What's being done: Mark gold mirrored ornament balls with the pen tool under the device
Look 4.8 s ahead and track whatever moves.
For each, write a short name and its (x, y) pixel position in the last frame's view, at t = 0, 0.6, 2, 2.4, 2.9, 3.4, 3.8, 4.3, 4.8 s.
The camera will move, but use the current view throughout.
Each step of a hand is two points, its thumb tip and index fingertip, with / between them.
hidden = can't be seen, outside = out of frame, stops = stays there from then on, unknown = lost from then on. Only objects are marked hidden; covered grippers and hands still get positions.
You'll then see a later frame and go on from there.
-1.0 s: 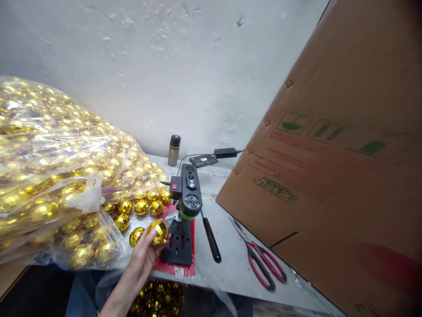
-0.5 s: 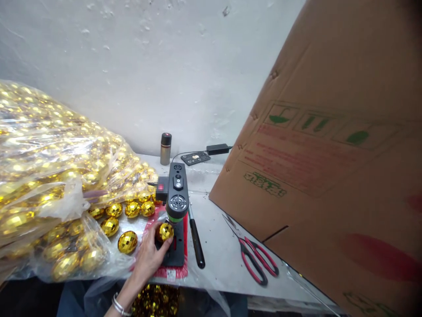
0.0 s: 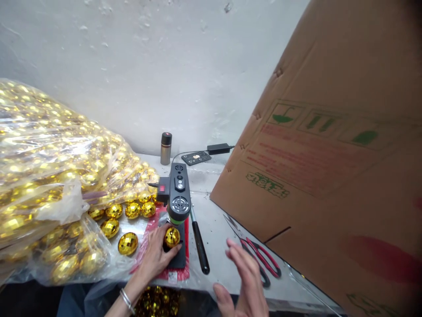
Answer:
gold mirrored ornament ball: (172, 237) (170, 237) (169, 238) (152, 298) hidden hidden hidden hidden hidden
gold mirrored ornament ball: (128, 244) (128, 244) (128, 244) (128, 242) (162, 231) (167, 234) (170, 235) (165, 231) (172, 237)
black-handled drill press lever: (201, 248) (197, 266) (197, 262) (196, 263) (204, 254) (203, 258) (205, 259) (205, 249) (204, 249)
left hand: (174, 245)/(171, 228) (177, 247)/(174, 231) (178, 249)/(175, 230) (140, 251)/(136, 235) (163, 233)/(162, 223) (170, 241)/(167, 225) (172, 244)/(167, 228) (169, 237)/(164, 223) (173, 246)/(169, 228)

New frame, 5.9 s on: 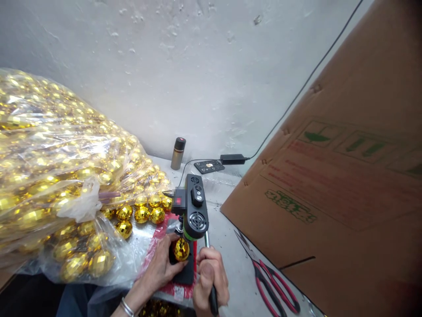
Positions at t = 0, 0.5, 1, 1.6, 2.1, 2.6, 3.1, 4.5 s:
gold mirrored ornament ball: (181, 250) (181, 250) (180, 249) (175, 264) hidden hidden hidden hidden
gold mirrored ornament ball: (157, 216) (157, 216) (157, 216) (157, 216) (157, 212) (171, 242) (180, 247) (180, 247)
black-handled drill press lever: (212, 291) (212, 291) (207, 283) (222, 278) (216, 283) (224, 274) (221, 280) (210, 285)
left hand: (182, 260)/(179, 239) (183, 259)/(179, 239) (182, 260)/(180, 239) (177, 278)/(175, 249) (164, 216)/(166, 209) (175, 245)/(170, 229) (184, 256)/(181, 237) (182, 256)/(179, 236)
right hand: (206, 263)/(194, 270) (207, 263)/(194, 271) (204, 264)/(193, 273) (211, 251)/(201, 263) (209, 256)/(199, 272) (214, 244)/(203, 262) (211, 252)/(200, 266) (205, 261)/(195, 270)

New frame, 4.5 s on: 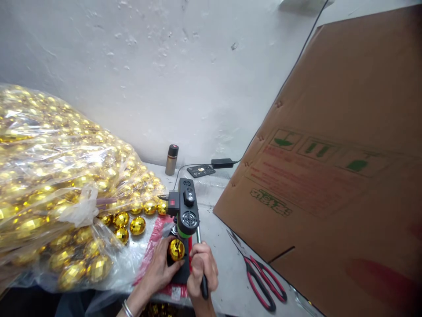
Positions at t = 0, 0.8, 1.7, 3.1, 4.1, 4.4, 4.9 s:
gold mirrored ornament ball: (137, 226) (137, 226) (145, 224) (176, 249) stops
black-handled drill press lever: (203, 276) (192, 273) (208, 269) (212, 265) (204, 278) (195, 279) (215, 260)
left hand: (179, 258)/(175, 239) (180, 256)/(176, 238) (146, 230)/(151, 215) (177, 256)/(176, 241) (179, 258)/(177, 243) stops
right hand: (198, 256)/(190, 266) (194, 263)/(184, 268) (200, 246)/(191, 259) (202, 241)/(194, 257) (199, 259)/(190, 268) (196, 261)/(187, 271) (205, 236)/(198, 255)

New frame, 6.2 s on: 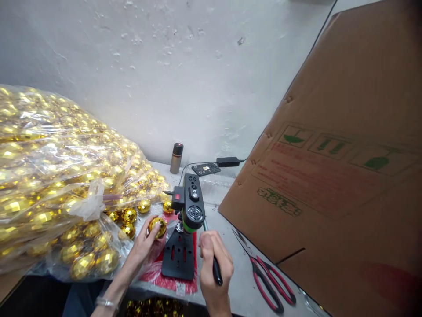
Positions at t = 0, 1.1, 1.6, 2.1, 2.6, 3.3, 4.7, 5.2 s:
gold mirrored ornament ball: (158, 228) (182, 245) (182, 244) (182, 243) (182, 244) (179, 247) hidden hidden
gold mirrored ornament ball: (128, 232) (128, 232) (128, 232) (128, 232) (128, 232) (128, 232) (172, 242) (181, 246)
black-handled drill press lever: (215, 262) (213, 270) (211, 275) (210, 277) (209, 277) (210, 266) (219, 257) (218, 263)
left hand: (159, 223)/(159, 216) (183, 254)/(181, 238) (184, 257)/(182, 240) (184, 257)/(181, 242) (185, 257)/(183, 241) (186, 258)/(185, 238) (175, 242)/(171, 231) (185, 254)/(182, 238)
right hand: (206, 238)/(199, 255) (205, 247)/(197, 259) (203, 252)/(197, 263) (204, 253)/(195, 266) (204, 253)/(194, 265) (205, 246)/(198, 262) (210, 231)/(205, 254) (207, 237)/(201, 254)

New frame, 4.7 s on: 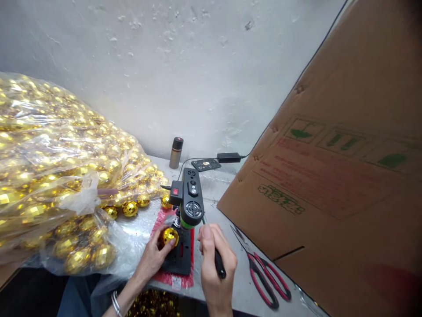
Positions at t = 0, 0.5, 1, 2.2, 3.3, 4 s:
gold mirrored ornament ball: (169, 238) (178, 241) (178, 241) (178, 241) hidden hidden
gold mirrored ornament ball: (130, 209) (130, 209) (130, 209) (130, 209) (134, 209) (153, 221)
black-handled drill press lever: (217, 255) (216, 262) (207, 272) (204, 272) (209, 265) (209, 264)
left hand: (173, 237)/(169, 226) (182, 249)/(180, 233) (183, 251)/(180, 237) (183, 251)/(181, 236) (142, 213)/(145, 202) (162, 222)/(157, 216)
right hand: (208, 228)/(202, 251) (205, 234)/(198, 251) (201, 249)/(193, 263) (200, 253)/(191, 263) (202, 242)/(195, 256) (203, 240)/(194, 255)

